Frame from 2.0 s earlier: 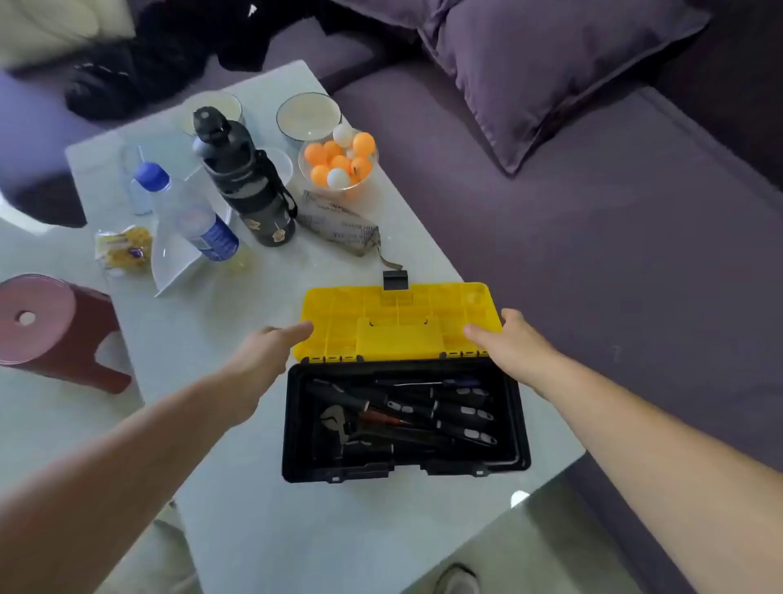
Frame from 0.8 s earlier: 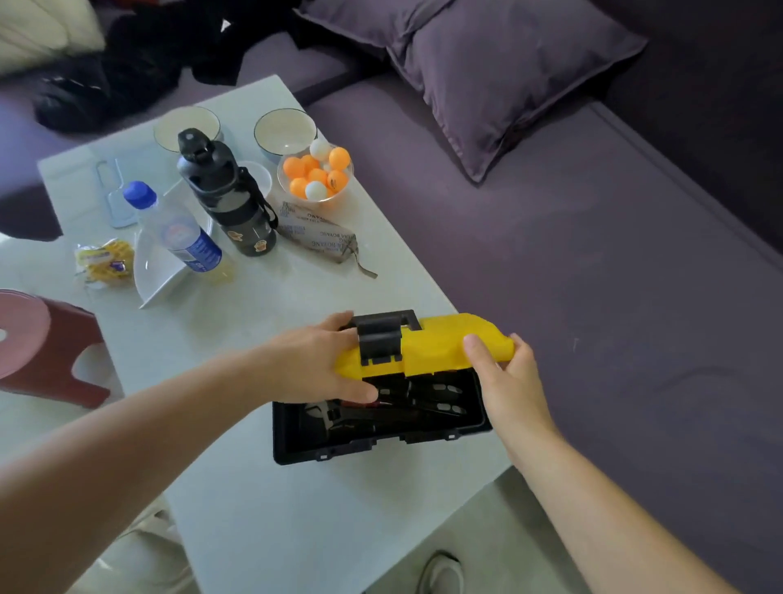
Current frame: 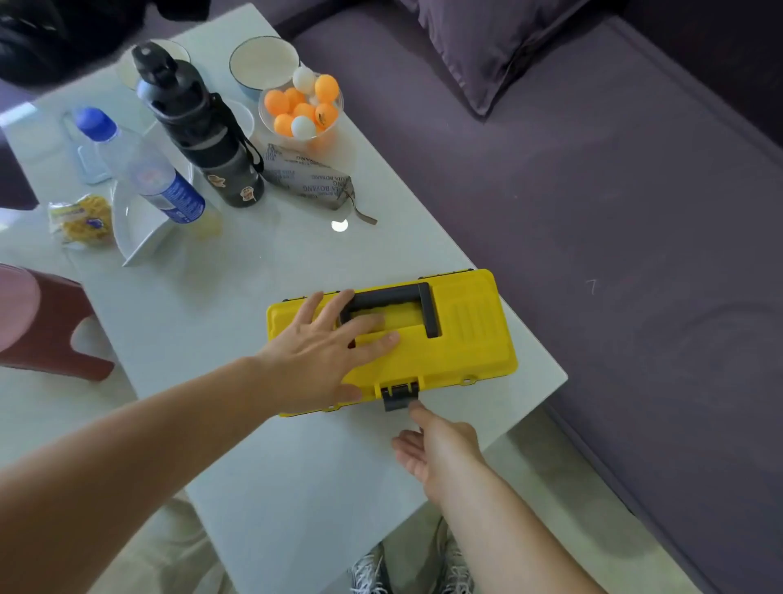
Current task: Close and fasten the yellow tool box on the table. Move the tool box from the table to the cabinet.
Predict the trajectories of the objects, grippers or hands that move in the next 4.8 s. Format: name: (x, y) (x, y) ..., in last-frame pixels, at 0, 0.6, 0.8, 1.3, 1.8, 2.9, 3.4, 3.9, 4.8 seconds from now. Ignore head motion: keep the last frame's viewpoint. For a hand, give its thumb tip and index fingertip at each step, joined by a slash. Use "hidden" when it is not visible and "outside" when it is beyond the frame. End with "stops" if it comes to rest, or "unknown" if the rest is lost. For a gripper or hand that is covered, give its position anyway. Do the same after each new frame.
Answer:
yellow and black tool box: (393, 343) (392, 342) (390, 350) (391, 354) (404, 404) hidden hidden hidden hidden
left hand: (368, 392)/(400, 328) (369, 383)/(399, 329) (374, 325)/(375, 273) (383, 335)/(399, 319) (456, 361)/(456, 367) unknown
right hand: (402, 408)/(405, 424) (410, 360)/(398, 376) (464, 375)/(472, 384) (428, 343)/(444, 299) (475, 345)/(478, 345) unknown

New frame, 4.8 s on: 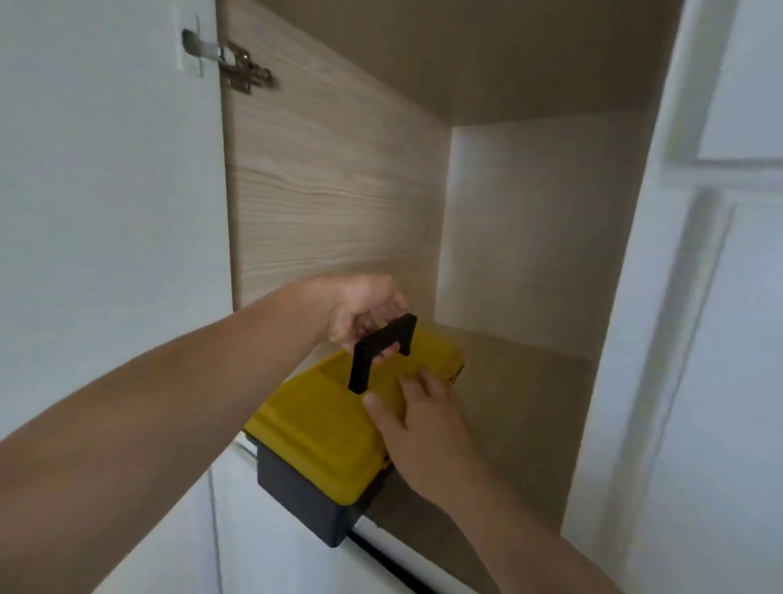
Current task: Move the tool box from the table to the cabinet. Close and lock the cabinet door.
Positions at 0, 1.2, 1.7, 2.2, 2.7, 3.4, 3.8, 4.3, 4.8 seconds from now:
yellow and black tool box: (352, 423) (406, 396) (425, 376) (436, 364) (365, 481) (365, 481) (365, 481) hidden hidden
white cabinet door: (104, 208) (104, 208) (104, 208) (104, 208) (104, 208) outside outside (280, 337) (368, 270)
left hand: (405, 313)/(404, 335) (399, 368)/(408, 363) (403, 387)/(412, 352) (403, 387)/(415, 344) outside/(3, 430) outside unknown
right hand: (370, 393)/(401, 364) (400, 418)/(414, 376) (428, 423)/(422, 370) (446, 409)/(440, 355) (248, 438)/(222, 381) unknown

